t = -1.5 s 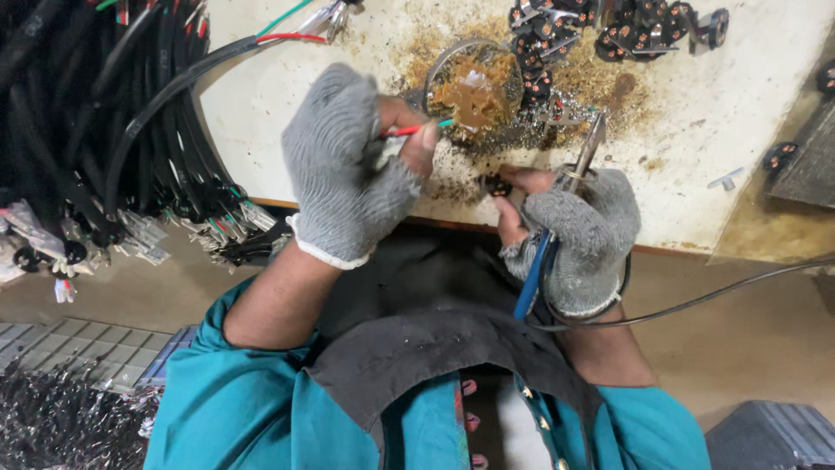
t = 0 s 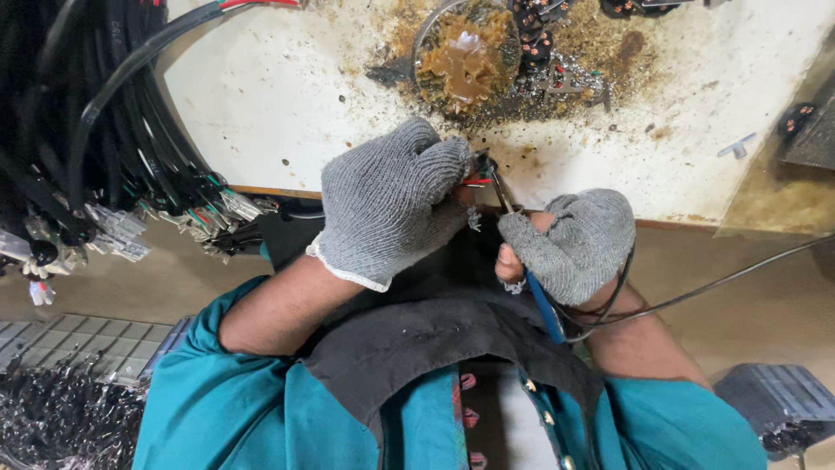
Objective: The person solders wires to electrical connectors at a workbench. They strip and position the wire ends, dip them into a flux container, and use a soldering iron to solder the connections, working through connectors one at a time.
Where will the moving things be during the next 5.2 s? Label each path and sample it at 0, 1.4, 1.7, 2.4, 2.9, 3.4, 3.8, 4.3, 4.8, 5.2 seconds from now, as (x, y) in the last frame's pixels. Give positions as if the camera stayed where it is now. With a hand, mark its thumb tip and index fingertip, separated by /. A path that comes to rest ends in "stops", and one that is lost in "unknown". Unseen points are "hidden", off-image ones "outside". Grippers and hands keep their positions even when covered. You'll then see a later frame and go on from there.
soldering iron with blue handle: (524, 255) (527, 253) (532, 252) (579, 185) (598, 197) (585, 200) (583, 201) (610, 226) (624, 202) (620, 202)
black cable with red and green wires: (467, 183) (469, 177) (471, 178) (472, 181) (471, 202) (469, 196) (468, 208) (437, 207) (346, 87) (347, 76)
round black connector: (483, 164) (483, 162) (480, 161) (482, 162) (473, 161) (481, 145) (480, 147) (416, 120) outside outside
left hand: (469, 200)/(458, 168) (473, 193)/(460, 163) (469, 197)/(459, 161) (471, 194)/(456, 170) (467, 214)/(460, 200) (462, 215)/(463, 200) (457, 243)/(465, 197) (447, 212)/(424, 207) (394, 89)/(368, 91) (395, 77)/(373, 79)
right hand: (492, 232)/(511, 258) (507, 223)/(511, 255) (504, 242)/(513, 228) (493, 192)/(528, 166) (498, 186)/(510, 169) (502, 219)/(512, 177) (492, 206)/(505, 197) (502, 211)/(516, 201) (530, 175)/(542, 177) (525, 177)/(537, 172)

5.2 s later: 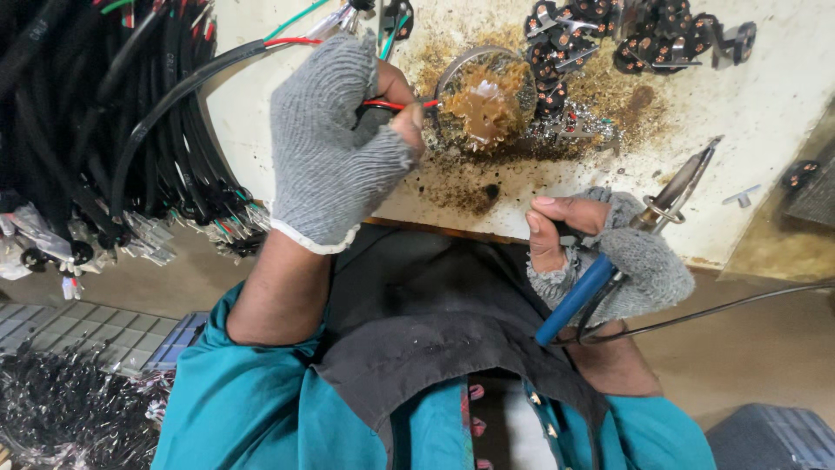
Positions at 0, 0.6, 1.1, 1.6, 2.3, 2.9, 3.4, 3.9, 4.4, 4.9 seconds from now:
soldering iron with blue handle: (626, 242) (616, 238) (597, 243) (597, 251) (566, 245) (549, 236) (543, 230) (547, 276) (522, 284) (515, 283)
black cable with red and green wires: (373, 110) (377, 99) (405, 239) (443, 268) (447, 216) (451, 213) (460, 210) (465, 203) (471, 210) (472, 209)
round black connector: (398, 18) (388, 10) (448, 174) (497, 231) (471, 209) (479, 202) (472, 201) (477, 199) stops
left hand: (418, 112)/(397, 113) (416, 108)/(399, 110) (425, 273)/(408, 256) (456, 300)/(448, 293) (449, 243)/(443, 212) (456, 241)/(445, 220) (457, 229)/(452, 204) (461, 227)/(452, 203) (462, 228)/(462, 200) (466, 228)/(467, 197)
right hand: (536, 210)/(547, 207) (537, 198)/(544, 204) (502, 215)/(527, 199) (495, 249)/(516, 223) (495, 226)/(505, 196) (528, 228)/(501, 203) (492, 227)/(493, 195) (491, 296)/(516, 228) (499, 278)/(505, 280) (494, 276)/(500, 279)

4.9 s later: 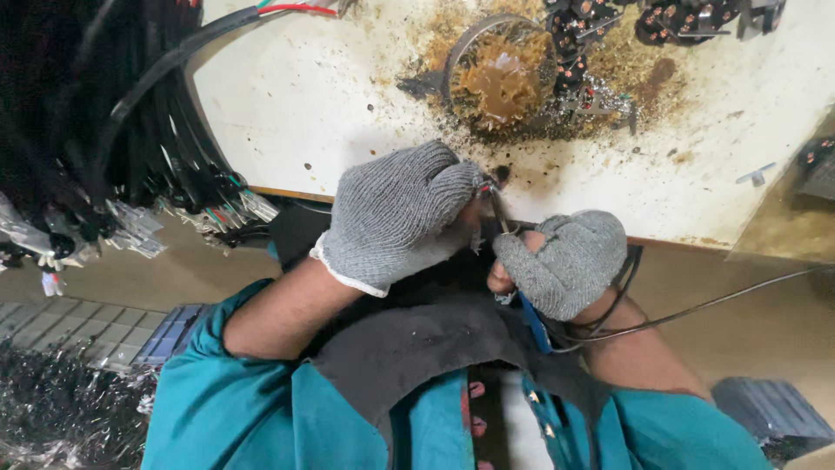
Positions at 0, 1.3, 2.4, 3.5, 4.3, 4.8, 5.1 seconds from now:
soldering iron with blue handle: (518, 268) (527, 268) (649, 206) (566, 219) (581, 232) (635, 216) (536, 217)
black cable with red and green wires: (479, 192) (479, 187) (478, 184) (478, 184) (436, 220) hidden hidden
black cable with red and green wires: (147, 78) (147, 78) (147, 78) (147, 78) (147, 78) (148, 68) (149, 62)
round black connector: (487, 187) (488, 181) (490, 179) (490, 179) (503, 204) hidden hidden
round black connector: hidden hidden (571, 172) (521, 157) (521, 171) (521, 171) (508, 165)
left hand: (471, 211)/(474, 179) (470, 210)/(470, 182) (469, 215)/(463, 190) (472, 207)/(462, 181) (435, 236)/(444, 194) unknown
right hand: (497, 261)/(502, 264) (501, 265)/(502, 263) (573, 184)/(617, 182) (518, 182)/(524, 190) (492, 217)/(518, 192) (541, 185)/(569, 156) (510, 183)/(514, 184)

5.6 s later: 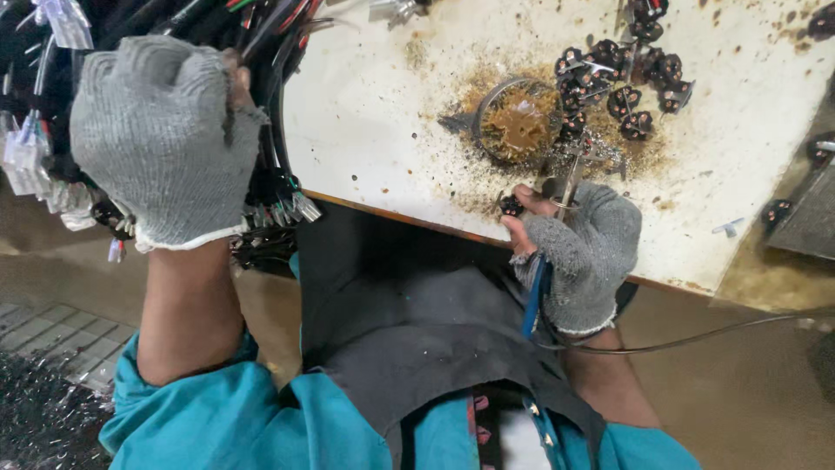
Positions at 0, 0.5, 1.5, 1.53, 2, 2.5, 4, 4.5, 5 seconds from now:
soldering iron with blue handle: (551, 242) (634, 290) (609, 270) (608, 271) (606, 269) (603, 266) (567, 254) (550, 249) (560, 292)
black cable with red and green wires: (248, 55) (456, 267) (459, 256) (459, 256) (452, 251) (465, 256) (429, 148) (418, 184) (463, 232)
left hand: (226, 91)/(211, 83) (432, 284)/(433, 263) (476, 270)/(475, 256) (476, 271)/(475, 255) (476, 270)/(477, 248) (489, 272)/(494, 250) (481, 146)/(462, 141) (472, 181)/(458, 178) (482, 252)/(483, 230)
right hand: (504, 214)/(517, 201) (537, 276)/(548, 245) (528, 258)/(537, 252) (529, 258)/(539, 253) (522, 264)/(534, 259) (521, 261)/(533, 257) (522, 226)/(530, 223) (503, 230)/(520, 234) (529, 299)/(550, 264)

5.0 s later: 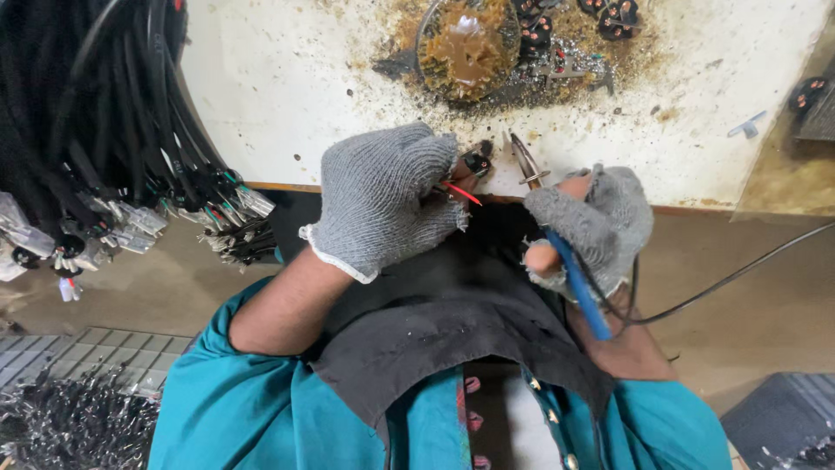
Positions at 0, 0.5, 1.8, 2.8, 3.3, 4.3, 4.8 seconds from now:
soldering iron with blue handle: (555, 235) (545, 249) (535, 252) (558, 229) (571, 177) (568, 197) (581, 206)
black cable with red and green wires: (438, 188) (451, 190) (458, 190) (456, 187) (458, 187) (450, 197) (446, 203)
left hand: (459, 207)/(454, 183) (464, 208)/(454, 176) (461, 202)/(459, 168) (460, 198)/(459, 163) (464, 203)/(455, 170) (463, 202)/(459, 198) (453, 218)/(450, 204)
right hand: (520, 250)/(540, 204) (513, 252)/(524, 230) (507, 235)/(525, 259) (536, 208)/(545, 215) (509, 183)/(536, 154) (482, 216)/(497, 199) (496, 210)/(534, 198)

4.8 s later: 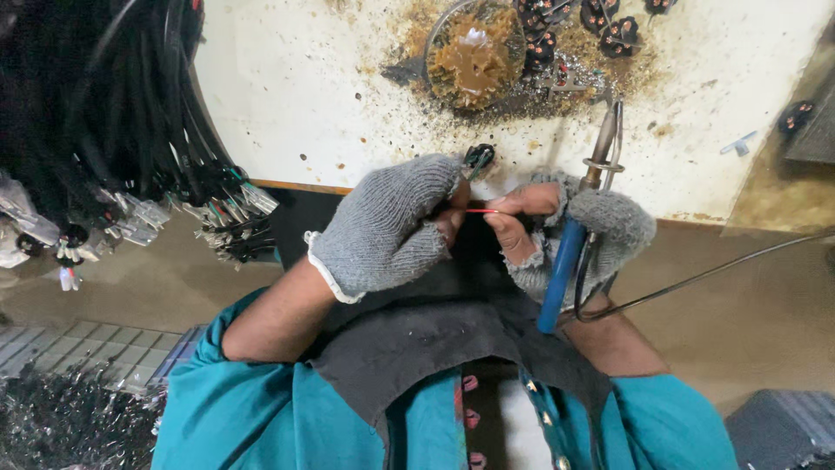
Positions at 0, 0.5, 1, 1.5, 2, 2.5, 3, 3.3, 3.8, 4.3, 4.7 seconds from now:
soldering iron with blue handle: (578, 217) (576, 207) (603, 188) (590, 197) (588, 200) (540, 211) (536, 192) (533, 197) (537, 242) (531, 263) (515, 257)
black cable with red and green wires: (446, 209) (442, 214) (367, 99) (384, 105) (390, 196) (435, 250) (444, 180) (444, 180) (453, 175) stops
round black connector: (480, 157) (460, 139) (383, 6) (389, 7) (416, 93) (444, 134) (467, 167) stops
left hand: (453, 223)/(451, 210) (473, 227)/(458, 213) (420, 91)/(397, 98) (430, 92)/(410, 94) (428, 183)/(410, 181) (457, 265)/(445, 240) (452, 195)/(440, 172) (447, 207)/(440, 175) (455, 189)/(444, 170) (459, 189)/(448, 168) (459, 195)/(453, 164)
right hand: (495, 218)/(533, 207) (491, 221)/(503, 212) (521, 169)/(535, 171) (509, 178)/(519, 174) (504, 181)/(517, 169) (500, 185)/(496, 184) (481, 177)/(487, 154) (487, 174)/(487, 158) (489, 260)/(513, 202) (504, 244)/(506, 236) (491, 240)/(502, 273)

